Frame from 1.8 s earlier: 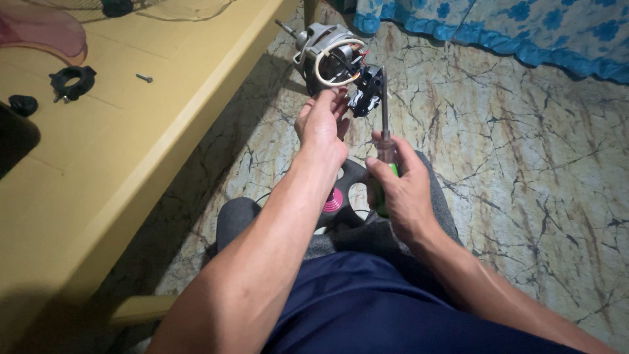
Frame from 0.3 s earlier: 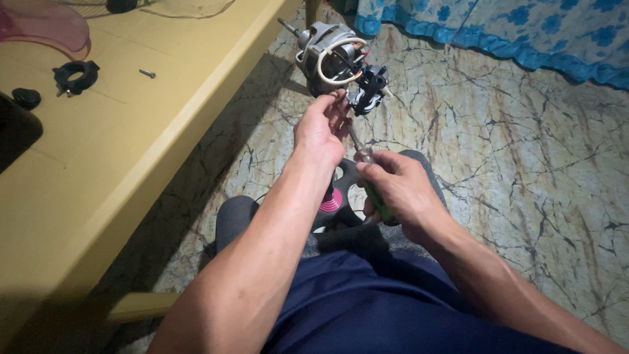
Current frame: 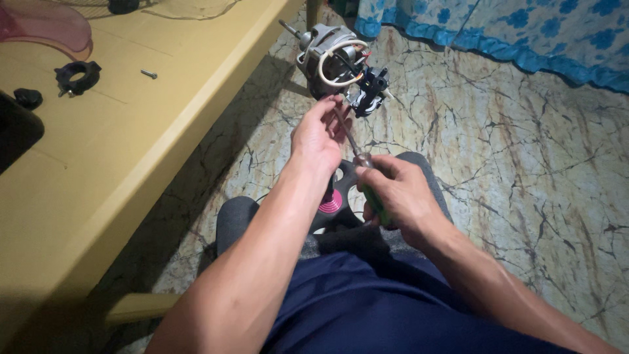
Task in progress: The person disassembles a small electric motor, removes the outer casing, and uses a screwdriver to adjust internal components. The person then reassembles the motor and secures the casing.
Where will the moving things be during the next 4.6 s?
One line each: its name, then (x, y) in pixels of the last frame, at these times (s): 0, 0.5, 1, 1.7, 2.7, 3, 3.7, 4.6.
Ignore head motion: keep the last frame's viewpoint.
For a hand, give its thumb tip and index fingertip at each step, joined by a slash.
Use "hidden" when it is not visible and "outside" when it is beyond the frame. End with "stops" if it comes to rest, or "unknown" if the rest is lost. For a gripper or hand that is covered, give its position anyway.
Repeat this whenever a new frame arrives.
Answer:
green-handled screwdriver: (364, 162) (309, 150) (181, 120) (129, 79) (128, 69) (135, 65) (143, 64) (201, 79)
left hand: (331, 102)/(332, 96) (240, 97)/(240, 93) (102, 92)/(98, 83) (105, 110)/(85, 83) (114, 112)/(96, 96) (114, 109)/(94, 91) (126, 109)/(86, 87) (94, 96)/(85, 89)
right hand: (360, 170)/(356, 178) (303, 159)/(300, 162) (178, 134)/(185, 131) (130, 89)/(152, 89) (131, 90)/(151, 76) (135, 87)/(158, 76) (137, 82)/(162, 80) (196, 98)/(199, 92)

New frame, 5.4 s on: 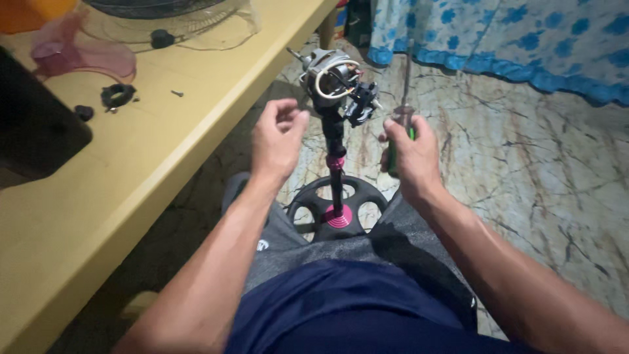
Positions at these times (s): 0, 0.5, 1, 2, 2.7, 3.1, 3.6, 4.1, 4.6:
green-handled screwdriver: (403, 116) (412, 91) (408, 97) (399, 130) (399, 113) (400, 113) (394, 116) (391, 120) (379, 124)
stand fan with exposed motor: (331, 81) (351, 75) (352, 77) (350, 95) (355, 97) (356, 96) (350, 98) stops
left hand: (305, 116)/(294, 106) (365, 83)/(315, 77) (346, 63)/(338, 68) (334, 80)/(345, 85) (346, 85)/(348, 95) (347, 90)/(349, 97) (332, 101)/(332, 98) (364, 130)/(326, 115) (338, 127)/(328, 116)
right hand: (389, 123)/(391, 124) (397, 87)/(396, 93) (383, 104)/(393, 97) (380, 130)/(382, 131) (387, 107)/(381, 113) (390, 103)/(385, 119) (383, 111)/(379, 122) (379, 115)/(376, 126) (365, 122)/(362, 130)

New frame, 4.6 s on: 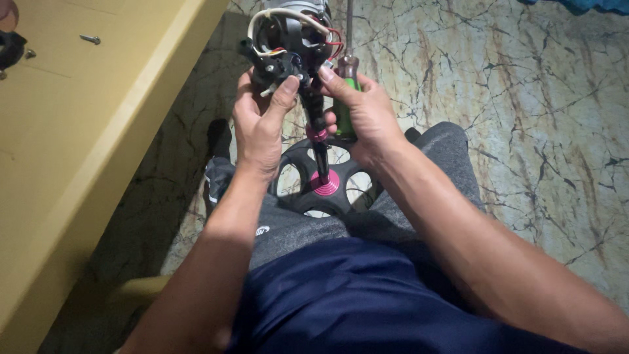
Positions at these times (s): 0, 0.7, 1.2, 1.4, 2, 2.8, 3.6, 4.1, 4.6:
green-handled screwdriver: (348, 71) (353, 70) (353, 69) (344, 72) (351, 55) (334, 75) (362, 66) (455, 37) (462, 51)
stand fan with exposed motor: (297, 35) (298, 37) (295, 38) (290, 36) (287, 39) (282, 41) (303, 39) (380, 46) (396, 53)
left hand: (292, 81)/(278, 65) (299, 86)/(287, 69) (296, 86)/(279, 63) (273, 82)/(265, 60) (246, 73)/(262, 60) (215, 57)/(244, 52) (280, 59)/(295, 58) (348, 84)/(351, 76) (361, 86)/(360, 68)
right hand: (328, 69)/(326, 80) (333, 67)/(331, 74) (333, 66)/(333, 76) (323, 72)/(325, 82) (338, 63)/(335, 59) (320, 82)/(321, 79) (324, 73)/(345, 70) (443, 33)/(433, 35) (454, 59)/(436, 60)

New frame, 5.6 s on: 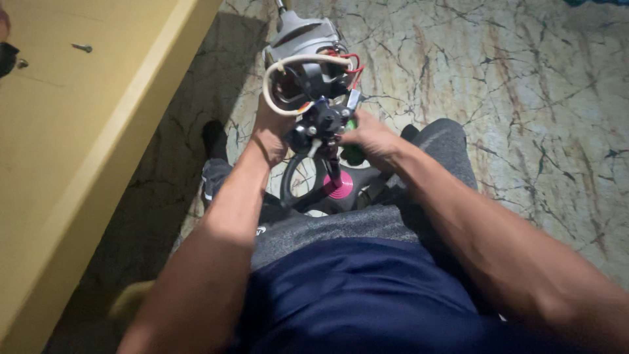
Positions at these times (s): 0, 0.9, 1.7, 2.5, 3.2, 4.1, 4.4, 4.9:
green-handled screwdriver: (352, 138) (286, 103) (313, 88) (310, 80) (310, 70) (314, 72) (317, 65) (322, 58)
stand fan with exposed motor: (310, 75) (207, 37) (262, 22) (247, 38) (240, 29) (247, 24) (251, 12) (253, 9)
left hand: (311, 98)/(309, 81) (264, 101)/(244, 78) (280, 69)/(272, 35) (266, 91)/(270, 69) (267, 56)/(227, 36) (269, 62)/(235, 39) (275, 49)/(254, 31) (279, 33)/(260, 18)
right hand: (329, 140)/(323, 120) (265, 127)/(278, 110) (285, 107)/(305, 88) (281, 87)/(290, 77) (281, 75)/(292, 72) (285, 80)/(296, 80) (291, 70)/(297, 73) (312, 57)/(310, 57)

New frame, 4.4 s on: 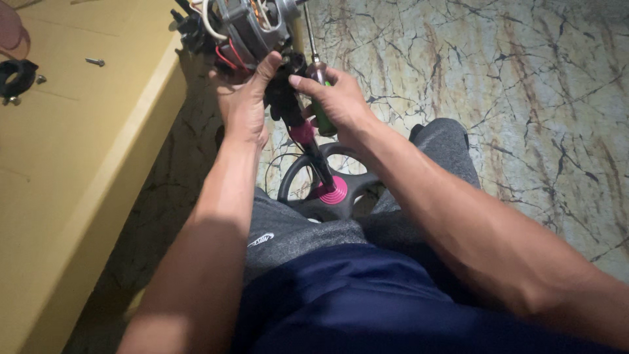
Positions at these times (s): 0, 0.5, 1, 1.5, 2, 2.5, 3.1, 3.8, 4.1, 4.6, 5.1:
green-handled screwdriver: (318, 74) (324, 66) (327, 80) (329, 115) (330, 119) (330, 114) (331, 120) (332, 128) (331, 117) (335, 95) (331, 46)
stand fan with exposed motor: (252, 28) (254, 24) (254, 29) (246, 27) (245, 26) (253, 30) (249, 42) (243, 44) (244, 28) (285, 16) outside
left hand: (276, 62)/(255, 46) (280, 46)/(261, 32) (280, 53)/(260, 36) (269, 52)/(242, 35) (267, 51)/(233, 32) (272, 60)/(248, 44) (293, 82)/(294, 72) (287, 86)/(278, 63) (282, 61)/(291, 58) (291, 4)/outside outside
right hand: (293, 81)/(300, 83) (314, 67)/(312, 66) (313, 64)/(314, 71) (327, 131)/(322, 116) (326, 128)/(319, 112) (327, 122)/(320, 114) (324, 131)/(325, 130) (329, 130)/(317, 129) (327, 125)/(320, 124) (332, 104)/(324, 86) (322, 54)/(316, 14)

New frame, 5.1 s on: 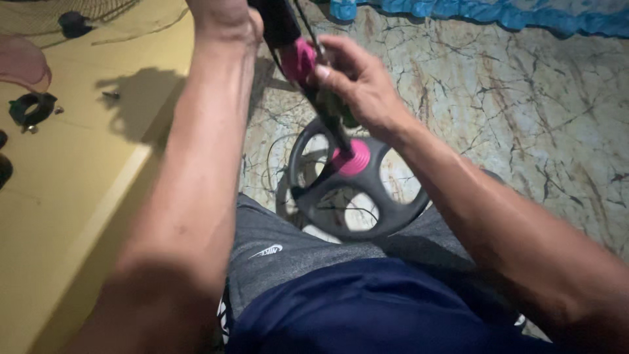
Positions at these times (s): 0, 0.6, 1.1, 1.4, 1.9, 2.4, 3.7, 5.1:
green-handled screwdriver: (327, 69) outside (373, 42) (405, 92) (415, 150) (390, 172) (364, 162) (364, 148)
stand fan with exposed motor: (285, 29) (345, 5) outside (229, 19) (271, 79) (277, 142) (283, 138) (275, 96)
left hand: outside outside outside (271, 9)/outside (287, 96)/(323, 86) (278, 141)/(311, 138) (277, 140)/(313, 141) (270, 109)/(309, 119)
right hand: (319, 75)/(314, 42) (376, 0)/outside (368, 68)/(365, 30) (400, 110)/(391, 85) (407, 167)/(400, 143) (381, 186)/(382, 167) (360, 162)/(371, 179) (362, 159)/(374, 151)

